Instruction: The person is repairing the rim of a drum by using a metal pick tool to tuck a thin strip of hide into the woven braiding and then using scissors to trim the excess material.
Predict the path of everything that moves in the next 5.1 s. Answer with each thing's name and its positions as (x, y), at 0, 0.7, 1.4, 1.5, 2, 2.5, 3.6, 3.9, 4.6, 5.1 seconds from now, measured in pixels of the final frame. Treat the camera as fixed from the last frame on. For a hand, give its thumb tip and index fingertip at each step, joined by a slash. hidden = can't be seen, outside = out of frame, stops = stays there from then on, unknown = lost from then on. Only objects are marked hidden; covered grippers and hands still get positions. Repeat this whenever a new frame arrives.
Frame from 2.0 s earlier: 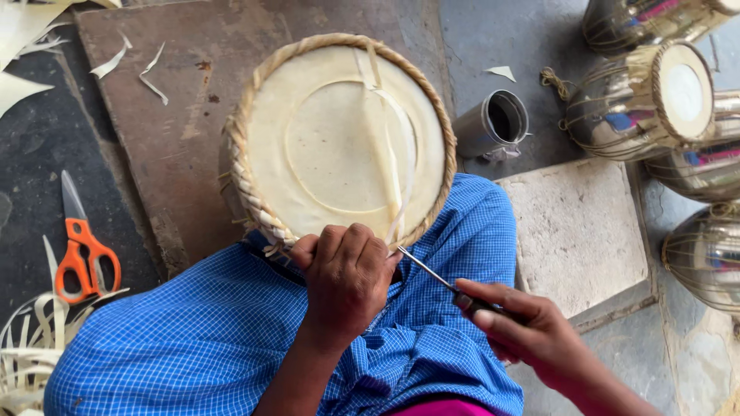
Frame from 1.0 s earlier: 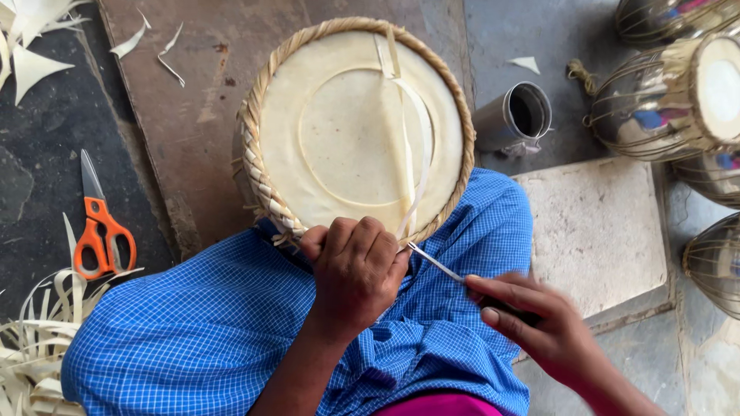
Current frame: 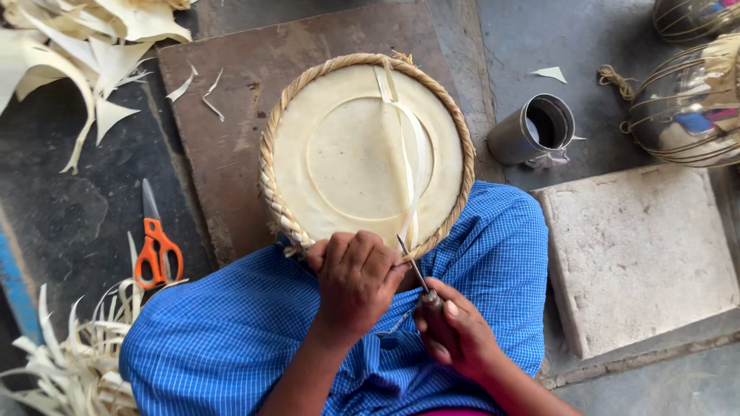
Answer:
metal drum with hide head and braided rim: (368, 159) (400, 173) (400, 173) (400, 173) (400, 173) (400, 173) (398, 169) (390, 165) (382, 159) (378, 156)
metal pick with dark wooden handle: (430, 299) (482, 323) (482, 323) (482, 323) (482, 323) (482, 323) (450, 304) (431, 297) (424, 296) (449, 314)
thin cream hide strip: (421, 156) (424, 163) (441, 253) (443, 258) (452, 279) (472, 225) (382, 185) (380, 180) (397, 183) (418, 205)
left hand: (407, 265)/(394, 256) (435, 214)/(432, 204) (389, 208)/(397, 193) (393, 214)/(393, 194) (457, 276)/(449, 280) (490, 293)/(475, 285) (389, 244)/(370, 249) (385, 238)/(368, 246) (398, 235)/(383, 247) (403, 245)/(387, 243)
right hand: (452, 304)/(426, 281) (507, 240)/(463, 249) (486, 284)/(448, 264) (486, 289)/(450, 268) (465, 293)/(453, 296) (485, 289)/(474, 296) (430, 336)/(429, 262) (419, 318)/(405, 271) (415, 318)/(400, 274) (451, 362)/(446, 307)

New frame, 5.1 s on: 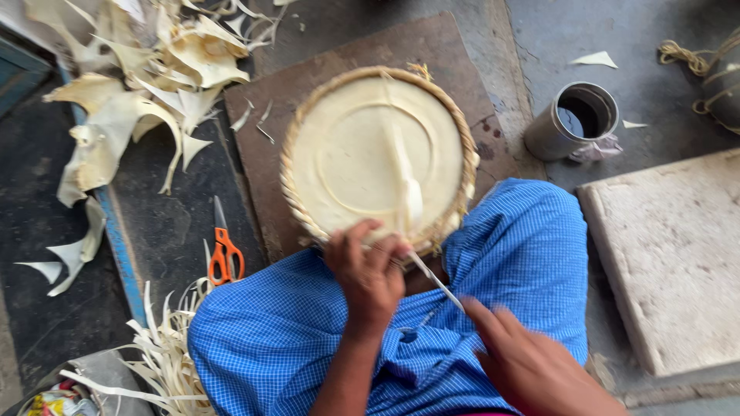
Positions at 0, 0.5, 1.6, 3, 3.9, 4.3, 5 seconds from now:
metal drum with hide head and braided rim: (378, 163) (385, 171) (358, 180) (355, 175) (372, 157) (336, 163) (305, 164)
metal pick with dark wooden handle: (465, 310) (419, 322) (408, 316) (419, 323) (589, 263) (605, 232) (431, 189)
thin cream hide strip: (412, 202) (408, 222) (398, 283) (430, 289) stops
left hand: (409, 241)/(398, 240) (399, 253)/(395, 242) (396, 284)/(385, 267) (387, 271)/(378, 245) (392, 274)/(380, 245) (398, 277)/(390, 248) (406, 267)/(395, 262)
right hand: (471, 359)/(464, 304) (420, 323)/(410, 310) (411, 289)/(408, 293) (448, 317)/(430, 308) (648, 287)/(631, 249) (693, 192)/(647, 184) (472, 146)/(458, 137)

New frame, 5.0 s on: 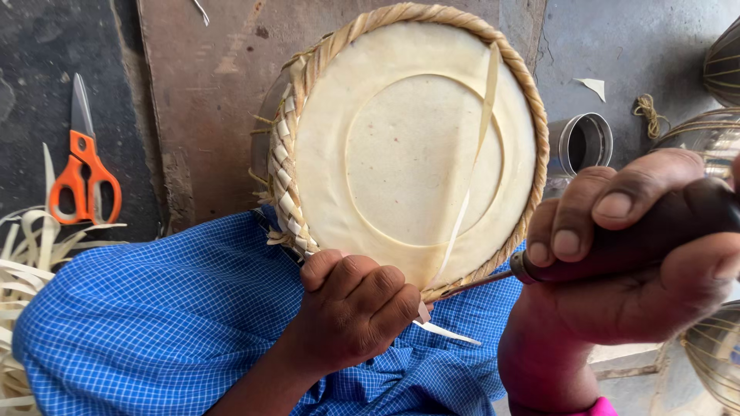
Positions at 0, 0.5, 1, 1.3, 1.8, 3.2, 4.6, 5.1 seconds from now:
metal drum with hide head and braided rim: (402, 156) (402, 159) (401, 159) (404, 157) (404, 155) (403, 154) (397, 144) (395, 143)
metal pick with dark wooden handle: (567, 257) (568, 281) (562, 283) (563, 282) (563, 277) (501, 294) (561, 357) (568, 363)
right hand: outside/(656, 206) outside/(659, 237) outside/(620, 254) outside/(680, 234) outside/(714, 208) (567, 308)/(542, 303) outside/(566, 356) (600, 411)/(557, 336)

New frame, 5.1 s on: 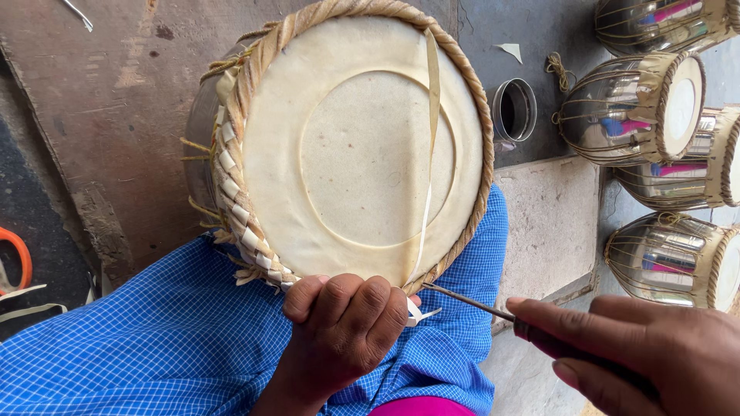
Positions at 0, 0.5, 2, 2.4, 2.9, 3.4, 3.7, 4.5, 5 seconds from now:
metal drum with hide head and braided rim: (347, 150) (346, 154) (355, 157) (356, 157) (360, 153) (383, 141) (383, 143) (347, 144) (357, 136)
metal pick with dark wooden handle: (535, 333) (528, 319) (501, 194) (475, 191) (472, 190) (478, 211) (474, 201) (483, 253) (490, 283)
left hand: (404, 296)/(397, 299) (408, 299)/(396, 300) (388, 313)/(364, 318) (378, 312)/(367, 300) (368, 266)/(349, 230) (367, 271)/(349, 235) (366, 269)/(349, 235) (346, 286)/(342, 306) (353, 285)/(342, 308)
right hand: (568, 369)/(523, 311) (572, 369)/(519, 313) (580, 104)/(553, 143) (551, 82)/(527, 130) (531, 87)/(506, 140) (514, 88)/(496, 122) (542, 90)/(515, 130) (540, 247)/(477, 240) (536, 306)/(486, 286)

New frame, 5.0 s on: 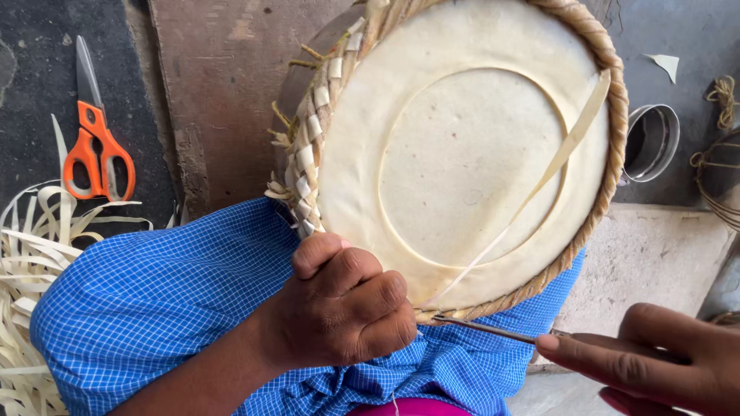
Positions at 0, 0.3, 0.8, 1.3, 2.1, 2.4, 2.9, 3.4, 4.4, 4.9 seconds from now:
metal drum with hide head and braided rim: (457, 156) (453, 157) (449, 160) (462, 155) (529, 249) (517, 252) (531, 254) (517, 233) (508, 149) (519, 186)
metal pick with dark wooden handle: (561, 344) (551, 358) (504, 365) (475, 348) (439, 365) (439, 365) (439, 365) (437, 347) (451, 340) (439, 406)
thin cream hide strip: (534, 192) (534, 192) (534, 192) (534, 192) (498, 384) (495, 380) outside (508, 243) (502, 221) (421, 205)
left hand: (406, 306)/(389, 326) (407, 305)/(388, 324) (406, 295)/(413, 304) (419, 276)/(423, 277) (487, 337)/(491, 336) (486, 294)/(495, 293) outside (452, 279)/(414, 275) (430, 259)/(432, 253) unknown
right hand: (612, 389)/(553, 344) (600, 405)/(547, 358) (497, 397)/(503, 345) (456, 372)/(488, 325) (508, 290)/(452, 290) (472, 372)/(453, 355) (473, 387)/(459, 376) (433, 350)/(429, 294) (457, 353)/(429, 315) (452, 339)/(445, 319)

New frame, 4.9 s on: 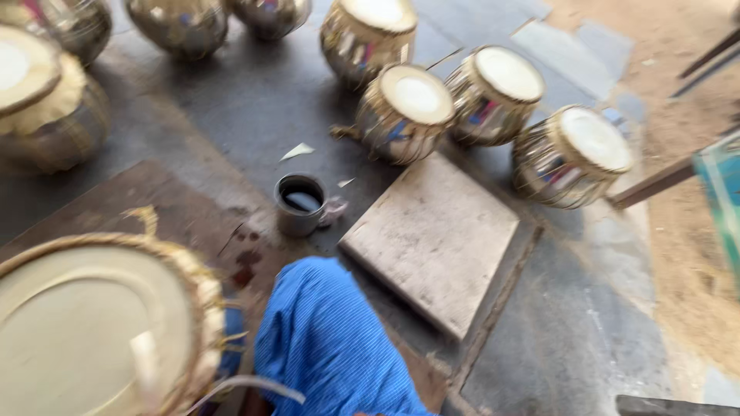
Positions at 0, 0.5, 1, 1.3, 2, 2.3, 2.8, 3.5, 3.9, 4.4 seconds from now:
metal drum with hide head and braided rim: (114, 320) (105, 338) (111, 343) (115, 342) (121, 341) (116, 368) (121, 333) (58, 330) (47, 340) (60, 339)
metal pick with dark wooden handle: outside outside outside outside outside outside (293, 415) (218, 299) (169, 316) (153, 322)
thin cream hide strip: (145, 361) (208, 343) outside outside outside outside outside outside outside outside
right hand: (277, 398)/(267, 391) (228, 392)/(229, 405) (273, 397)/(279, 408) (245, 396)/(247, 408) outside outside outside (259, 312)/(250, 282) (214, 325)/(202, 289) (192, 322)/(181, 288)

